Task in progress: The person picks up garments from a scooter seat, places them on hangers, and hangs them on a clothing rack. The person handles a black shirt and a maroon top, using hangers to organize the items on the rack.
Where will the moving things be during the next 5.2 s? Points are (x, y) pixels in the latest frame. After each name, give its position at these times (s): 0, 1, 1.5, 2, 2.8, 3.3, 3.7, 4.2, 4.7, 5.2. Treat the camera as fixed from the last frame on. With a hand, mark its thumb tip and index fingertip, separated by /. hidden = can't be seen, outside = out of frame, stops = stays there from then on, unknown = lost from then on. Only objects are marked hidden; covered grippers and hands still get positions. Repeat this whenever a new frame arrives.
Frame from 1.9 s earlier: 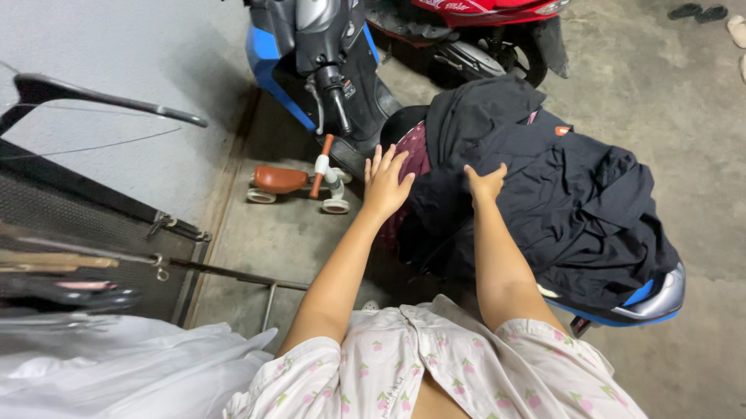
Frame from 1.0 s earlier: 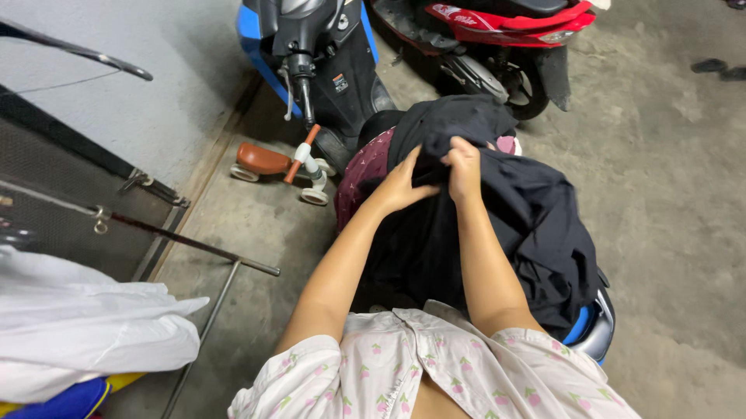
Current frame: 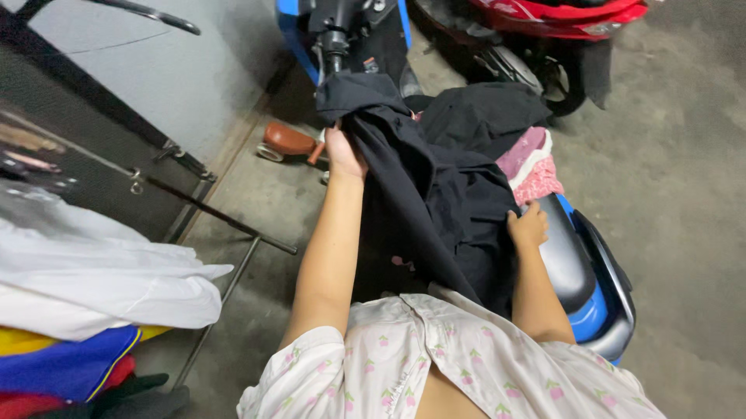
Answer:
black collared shirt with orange label: (425, 186) (475, 168) (411, 152) (412, 148) (426, 168) (414, 166) (350, 162) (189, 242) (130, 286) (135, 381)
white plastic hanger: (523, 209) (616, 237) (568, 265) (569, 256) (584, 247) (584, 247) (584, 247) (584, 247) hidden hidden
left hand: (336, 106)/(358, 94) (348, 70)/(383, 52) (291, 37)/(315, 8) (362, 63)/(384, 45) (353, 84)/(367, 68) (360, 88)/(372, 73) (258, 108)/(251, 89) (207, 221)/(185, 195) (130, 233)/(93, 212) (80, 249)/(93, 238)
right hand: (509, 209)/(527, 200) (630, 218)/(635, 206) (640, 242)/(643, 232) (657, 248)/(665, 239) (538, 218)/(553, 211) (464, 167)/(479, 137) (370, 83)/(382, 73) (199, 123)/(165, 104) (174, 151)/(168, 131) (111, 280)/(84, 275)

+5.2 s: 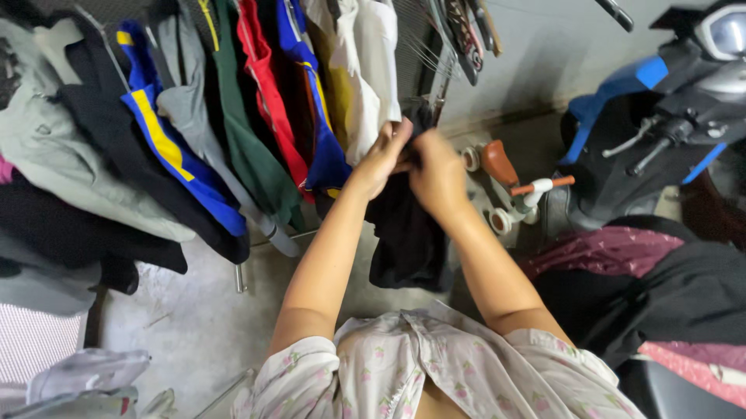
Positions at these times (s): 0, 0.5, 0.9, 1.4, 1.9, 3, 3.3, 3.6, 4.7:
black collared shirt with orange label: (408, 221) (381, 202) (385, 205) (378, 232) (392, 209) (423, 189) (430, 185) (401, 207) (409, 238)
left hand: (405, 128)/(408, 127) (352, 143)/(361, 134) (364, 171)/(345, 141) (369, 161)/(378, 175) (377, 156)/(393, 155) (344, 147)/(336, 141) (333, 152)/(330, 147) (351, 153)/(345, 143) (428, 177)/(435, 175)
right hand: (414, 158)/(416, 143) (405, 149)/(401, 143) (414, 125)/(407, 130) (379, 194)/(374, 189) (365, 199)/(357, 197) (539, 134)/(560, 116) (588, 130)/(597, 118) (548, 133)/(565, 120) (409, 209)/(407, 197)

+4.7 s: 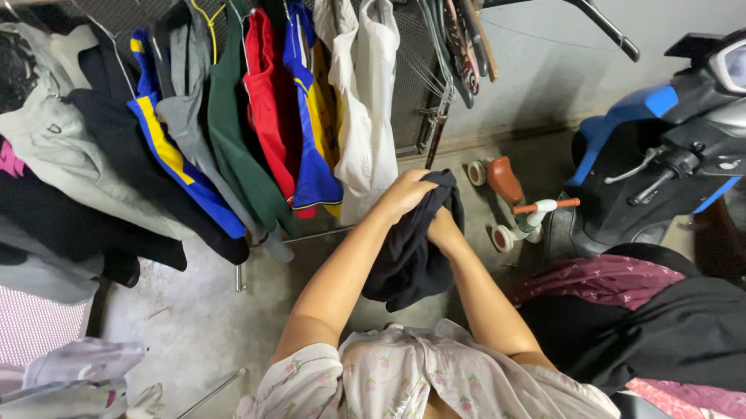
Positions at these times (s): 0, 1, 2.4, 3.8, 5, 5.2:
black collared shirt with orange label: (414, 244) (464, 224) (455, 230) (544, 175) (492, 136) (479, 152)
thin wire hanger: (542, 35) (542, 35) (542, 35) (542, 35) (542, 35) (541, 17)
left hand: (437, 185)/(445, 183) (467, 171)/(487, 185) (501, 174)/(489, 196) (532, 142)/(545, 128) (515, 98)/(514, 92) (506, 103)/(504, 98)
right hand: (416, 215)/(415, 203) (413, 218)/(408, 215) (481, 199)/(503, 173) (602, 140)/(613, 130) (559, 33)/(564, 28) (553, 21)/(557, 13)

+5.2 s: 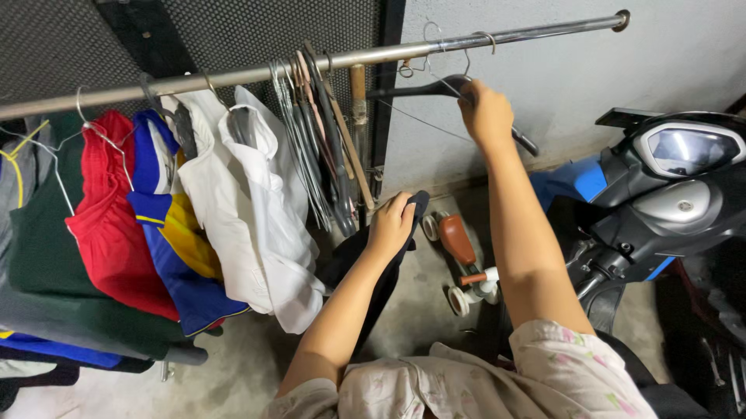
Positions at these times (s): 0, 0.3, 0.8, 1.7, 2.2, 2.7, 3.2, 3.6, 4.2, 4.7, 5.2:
black collared shirt with orange label: (385, 262) (389, 275) (399, 275) (330, 352) (291, 378) (270, 398) (238, 400) (250, 369) (233, 371) (236, 374) (246, 382)
thin wire hanger: (443, 102) (434, 100) (433, 140) (398, 336) outside outside outside outside outside outside outside
left hand: (412, 203)/(410, 196) (407, 209)/(405, 202) (398, 218)/(396, 210) (330, 280)/(331, 271) (300, 282)/(287, 280) (320, 357)/(307, 340) (259, 322)/(240, 304) (239, 325)/(222, 309) (210, 341)/(192, 326) (176, 326)/(149, 323) (207, 317)/(187, 318)
right hand: (462, 100)/(465, 91) (444, 93)/(444, 92) (454, 140)/(448, 131) (435, 261)/(448, 266) (411, 378)/(415, 367) (338, 344)/(345, 341) (344, 391)/(357, 402) (309, 318)/(313, 301) (288, 312)/(287, 291) (361, 298)/(374, 289) (276, 337)/(296, 328)

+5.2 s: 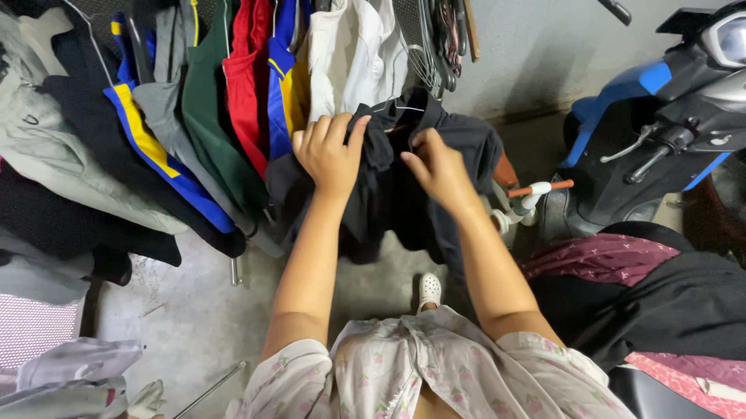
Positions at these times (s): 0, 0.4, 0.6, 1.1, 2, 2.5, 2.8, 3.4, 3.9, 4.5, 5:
black collared shirt with orange label: (385, 180) (391, 176) (397, 169) (403, 179) (398, 225) (410, 204) (412, 153) (397, 91) (394, 93) (391, 88) (402, 98)
thin wire hanger: (402, 111) (431, 103) (450, 93) (442, 104) (429, 142) (424, 113) (417, 51) outside outside hidden hidden
left hand: (367, 116)/(350, 118) (368, 117)/(349, 114) (337, 130)/(318, 128) (345, 161)/(325, 127) (420, 191)/(408, 210) (392, 78)/(379, 53) (372, 67)/(361, 36) (369, 81)/(350, 51) (374, 76)/(367, 41) (380, 146)/(387, 130) (470, 202)/(471, 172)
right hand: (407, 148)/(422, 143) (460, 105)/(467, 99) (489, 92)/(498, 86) (476, 105)/(484, 99) (430, 158)/(422, 159) (430, 128)/(416, 129) (418, 66)/(408, 68) outside (395, 7)/(390, 2) (410, 174)/(410, 165) (473, 213)/(488, 189)

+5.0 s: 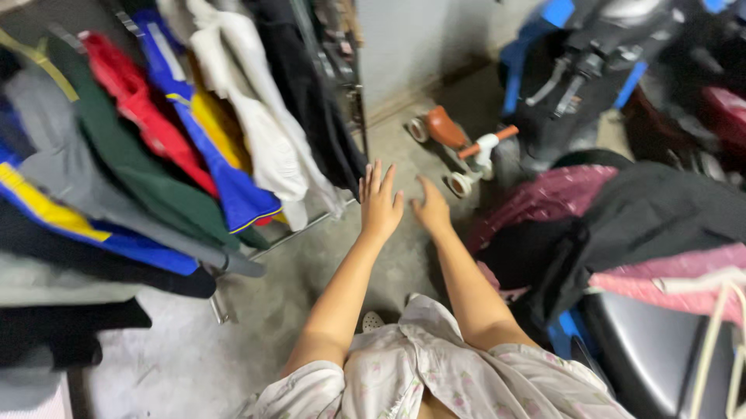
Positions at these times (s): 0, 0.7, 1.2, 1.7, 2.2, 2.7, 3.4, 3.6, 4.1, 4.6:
black garment: (653, 215) (653, 215) (641, 199) (658, 194) (567, 202) (433, 210) (375, 214) (359, 223) (331, 223) (312, 213)
left hand: (401, 193)/(393, 165) (572, 240)/(578, 220) (556, 234)/(552, 220) (601, 193)/(604, 185) (532, 208)/(511, 215) (419, 174)/(422, 162) (348, 186)/(357, 183) (324, 174)/(338, 169) (318, 181)/(324, 170) (323, 196)/(296, 167)
right hand: (412, 201)/(420, 175) (576, 236)/(600, 240) (617, 216)/(615, 213) (633, 236)/(614, 238) (575, 175)/(572, 161) (442, 198)/(444, 202) (414, 150)/(404, 143) (391, 158)/(399, 159) (332, 200)/(336, 199) (328, 175)/(328, 178)

